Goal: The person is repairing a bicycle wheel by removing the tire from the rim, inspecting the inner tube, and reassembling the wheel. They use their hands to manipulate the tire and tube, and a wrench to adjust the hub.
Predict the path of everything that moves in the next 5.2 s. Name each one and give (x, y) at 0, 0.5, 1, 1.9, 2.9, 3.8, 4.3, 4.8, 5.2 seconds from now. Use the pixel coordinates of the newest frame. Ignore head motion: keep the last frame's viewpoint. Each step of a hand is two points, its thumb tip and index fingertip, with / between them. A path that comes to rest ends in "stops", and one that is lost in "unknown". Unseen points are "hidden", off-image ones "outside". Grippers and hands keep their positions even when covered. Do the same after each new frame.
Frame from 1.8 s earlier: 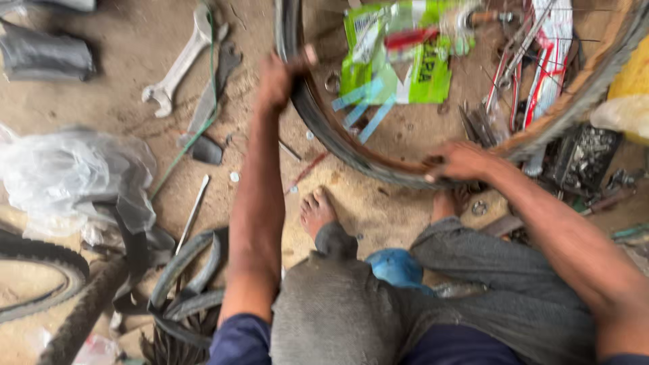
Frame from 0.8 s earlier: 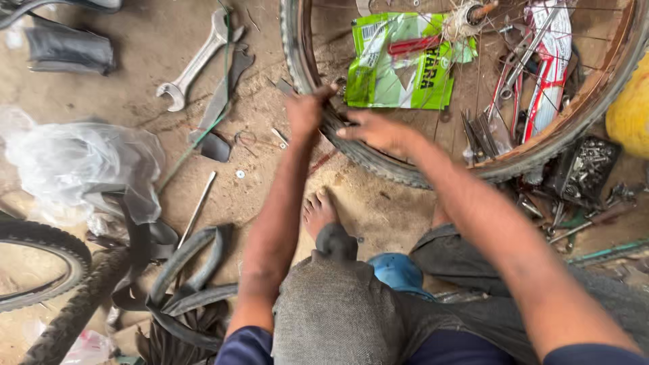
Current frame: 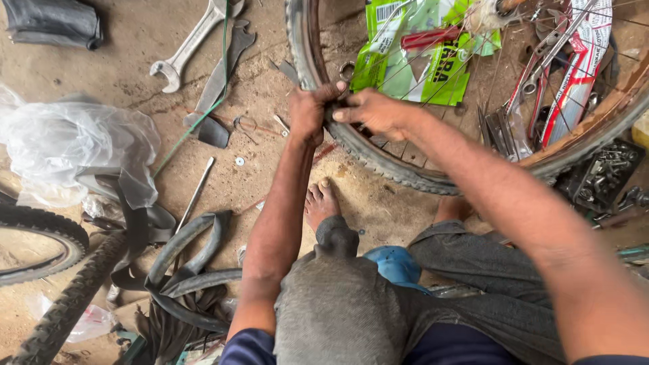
bicycle wheel with rusty rim and tire: (481, 18) (473, 19) (472, 20) (479, 18) (475, 21) (464, 48) (465, 62) (460, 69) (462, 51)
left hand: (341, 89)/(332, 84) (323, 76)/(312, 74) (350, 106)/(343, 116) (328, 52)/(311, 49) (323, 69)/(325, 65) (311, 53)/(310, 56) (344, 99)/(344, 104) (317, 63)/(282, 60) (337, 102)/(331, 98)
right hand: (335, 118)/(335, 124) (322, 109)/(330, 98) (353, 132)/(363, 128) (326, 108)/(339, 84) (328, 111)/(335, 103) (320, 119)/(331, 97) (347, 139)/(349, 130) (344, 128)/(339, 110) (343, 137)/(349, 138)

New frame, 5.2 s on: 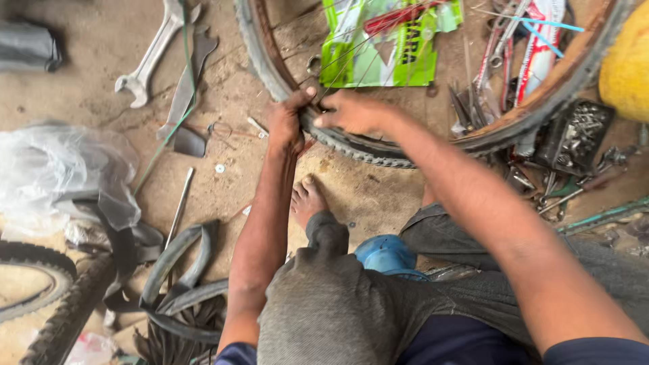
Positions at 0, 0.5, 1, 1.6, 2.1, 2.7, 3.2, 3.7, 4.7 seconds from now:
bicycle wheel with rusty rim and tire: (431, 15) (423, 6) (386, 27) (399, 55) (440, 56) (388, 37) (380, 45) (401, 7) (248, 8)
left hand: (307, 87)/(300, 83) (289, 70)/(279, 60) (304, 83)/(274, 96) (285, 82)/(287, 73) (309, 31)/(309, 31) (302, 80)/(290, 76) (275, 66)/(258, 58) (271, 44)/(266, 45) outside
right hand: (319, 123)/(326, 123) (295, 108)/(301, 107) (348, 127)/(346, 116) (419, 86)/(417, 75) (478, 67)/(477, 60) (402, 103)/(407, 100) (489, 68)/(490, 64) (472, 1)/(476, 0) outside

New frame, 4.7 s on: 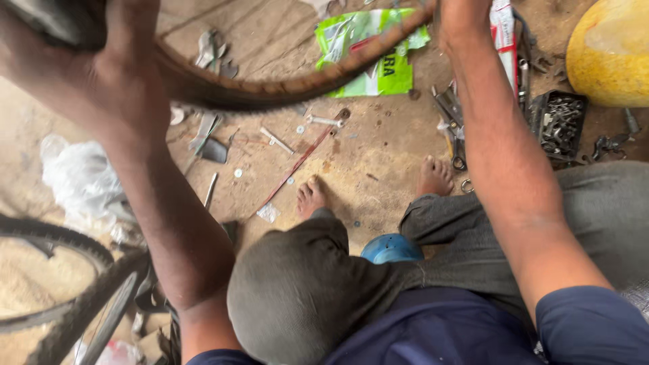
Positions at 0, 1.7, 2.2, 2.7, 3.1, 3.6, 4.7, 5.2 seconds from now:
bicycle wheel with rusty rim and tire: (243, 35) outside (329, 35) (335, 78) (209, 82) (233, 76) (321, 13) (305, 31)
green plastic packet: (369, 53) (365, 52) (496, 7) (503, 67) stops
small thin metal wrench: hidden hidden (290, 113) (290, 113) hidden hidden (250, 135) (209, 103)
left hand: (140, 9)/outside (299, 22)/outside unknown
right hand: outside (344, 72)/(342, 79) outside/(456, 8) (323, 89)/(312, 80) (293, 97)/(281, 75) (274, 120)/(271, 100) (212, 115)/(195, 99) (235, 105)/(199, 89)

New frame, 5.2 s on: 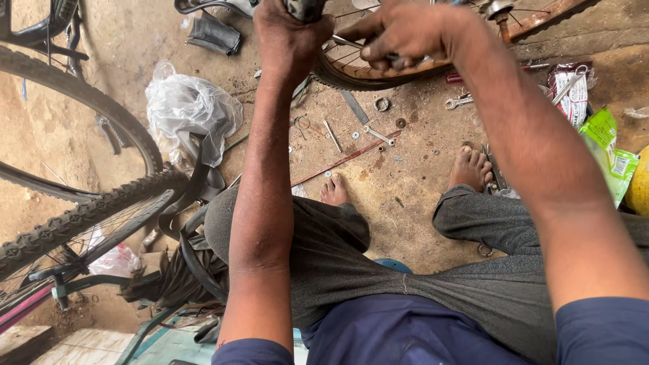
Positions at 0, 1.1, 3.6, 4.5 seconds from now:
bicycle wheel with rusty rim and tire: (446, 25) (442, 25) (429, 43) (425, 40)
small thin metal wrench: (350, 43) (349, 93) hidden (375, 78)
left hand: (323, 16)/(312, 17) (354, 1)/outside outside/(336, 5) (354, 8)/(339, 19)
right hand: (366, 53)/(344, 35) (359, 110)/(351, 100) (330, 95)/(331, 85) (405, 74)/(396, 76)

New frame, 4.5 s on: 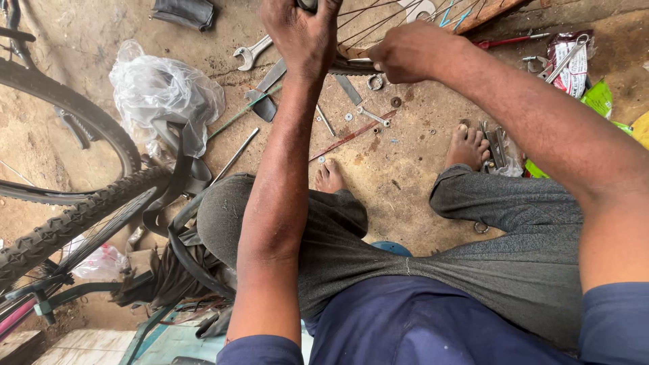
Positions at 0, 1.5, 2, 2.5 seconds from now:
bicycle wheel with rusty rim and tire: (416, 18) (404, 27) (409, 15) (405, 20)
small thin metal wrench: (361, 61) (385, 62) (373, 62) hidden
left hand: outside outside/(337, 4) outside/(344, 3) outside
right hand: (393, 55)/(383, 57) (411, 66)/(396, 56) (400, 60)/(397, 60) (334, 94)/(332, 89)

